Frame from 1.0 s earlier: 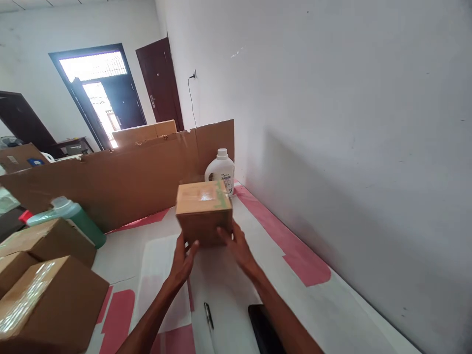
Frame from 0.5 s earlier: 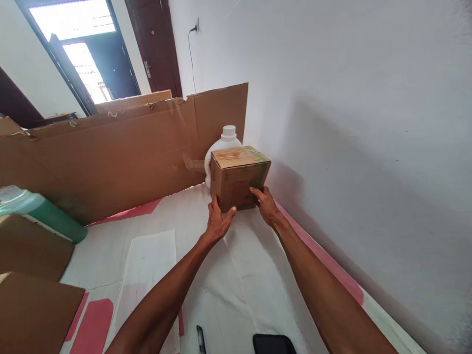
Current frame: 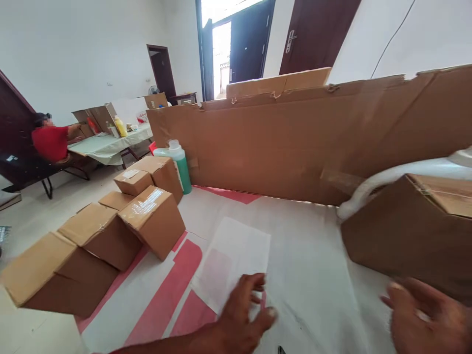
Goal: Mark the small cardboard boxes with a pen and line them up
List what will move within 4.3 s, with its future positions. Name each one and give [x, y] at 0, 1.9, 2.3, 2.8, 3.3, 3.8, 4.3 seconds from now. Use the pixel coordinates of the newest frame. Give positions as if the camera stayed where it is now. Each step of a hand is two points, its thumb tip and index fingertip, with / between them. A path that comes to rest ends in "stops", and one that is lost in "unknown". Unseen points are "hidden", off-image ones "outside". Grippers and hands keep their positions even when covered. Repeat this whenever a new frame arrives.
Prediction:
cardboard box with scribbled corner: [153, 221] [181, 276] [205, 249] [190, 327] outside outside outside
pen with black grip: [281, 350] [281, 350] [281, 350] [281, 350] [281, 350] outside outside
left hand: [276, 317]/[269, 279] [120, 281]/[151, 260] [152, 265]/[174, 249] [150, 296]/[158, 257] [145, 351]/[152, 333] outside/[203, 323] outside
right hand: [390, 279]/[388, 275] [188, 337]/[207, 282] [234, 273]/[235, 241] [216, 305]/[203, 300] outside outside unknown

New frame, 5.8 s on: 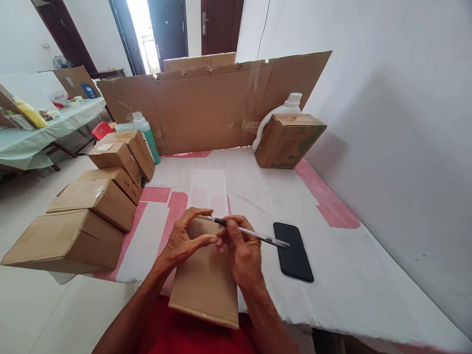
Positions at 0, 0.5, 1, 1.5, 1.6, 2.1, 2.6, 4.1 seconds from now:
cardboard box with scribbled corner: [206, 275] [206, 278] [202, 278] [200, 284] [201, 285] [199, 294] [190, 304] [198, 286]
pen with black grip: [245, 231] [256, 233] [276, 229] [248, 237] stops
black smartphone: [293, 251] [293, 251] [293, 251] [293, 251] [292, 246] [288, 259] [230, 308] [259, 270]
left hand: [216, 234]/[213, 213] [218, 247]/[212, 218] [209, 244]/[202, 218] [207, 244]/[200, 218] [207, 246]/[200, 219] [207, 255]/[199, 227] [204, 255]/[200, 229] [201, 246]/[194, 222]
right hand: [229, 221]/[225, 222] [232, 224]/[230, 229] [257, 222]/[258, 238] [263, 240]/[272, 243] [280, 250]/[295, 250] [282, 252]/[283, 251] [259, 267]/[212, 268] [277, 248]/[240, 244]

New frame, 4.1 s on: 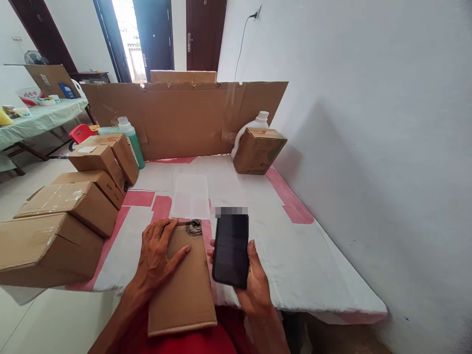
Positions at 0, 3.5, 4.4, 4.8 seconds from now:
cardboard box with scribbled corner: [182, 279] [266, 165] stops
cardboard box with black-ringed corner hole: [46, 251] hidden [169, 198] [180, 209]
black smartphone: [231, 248] hidden [257, 254] [257, 254]
right hand: [249, 238]/[219, 239] [120, 263]/[118, 250] [200, 207]/[186, 213] [204, 203]/[199, 198]

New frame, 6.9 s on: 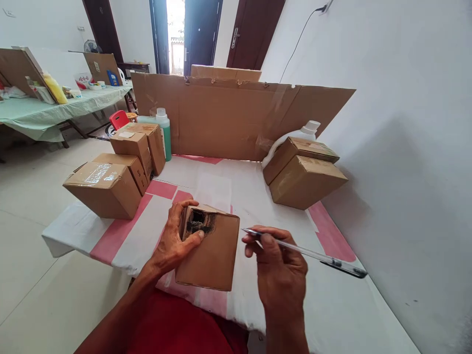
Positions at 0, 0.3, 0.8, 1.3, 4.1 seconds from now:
pen with black grip: [304, 252] [281, 249] [288, 247] [243, 229] hidden
black smartphone: [285, 278] [285, 278] [285, 278] [285, 278] [229, 262]
right hand: [263, 233]/[259, 233] [227, 231]/[226, 232] [230, 226]/[229, 227] [242, 245]/[250, 256] [255, 247]/[215, 240]

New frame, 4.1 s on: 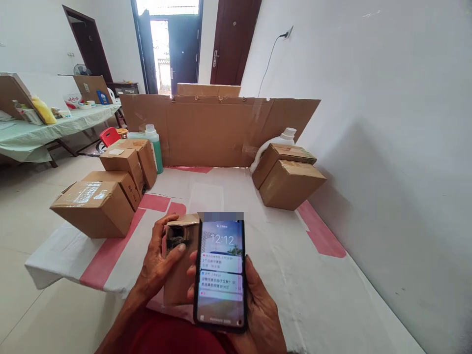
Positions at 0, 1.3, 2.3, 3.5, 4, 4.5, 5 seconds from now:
cardboard box with black-ringed corner hole: hidden [188, 234] [230, 224] [297, 203] stops
cardboard box with white label and torn corner: [94, 207] [94, 207] [94, 207] [94, 207] [100, 212] [126, 227] [162, 220]
black smartphone: [221, 272] [276, 268] stops
right hand: [244, 253]/[206, 250] [199, 257]/[198, 243] [253, 242]/[235, 248] unknown

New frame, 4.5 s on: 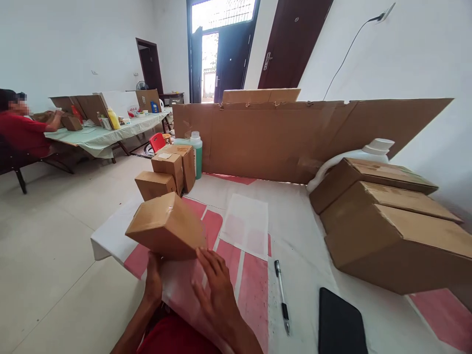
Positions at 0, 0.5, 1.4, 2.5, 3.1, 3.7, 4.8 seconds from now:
cardboard box with white label and torn corner: [167, 227] [202, 229] [238, 243] [231, 278] [236, 282] [232, 279] [233, 277]
pen with black grip: [282, 296] [282, 296] hidden [279, 283] [347, 319] [331, 321] [267, 286]
left hand: [150, 251]/[167, 240] [166, 246]/[189, 244] [232, 246]/[211, 205] [248, 258]/[242, 242] [241, 242]/[247, 241] [236, 241]/[243, 240] [232, 238]/[235, 235]
right hand: [195, 280]/[196, 251] [217, 270]/[221, 242] [272, 247]/[261, 242] [278, 296]/[280, 303] [308, 287]/[292, 270] [276, 280]/[267, 275] [274, 282]/[282, 295]

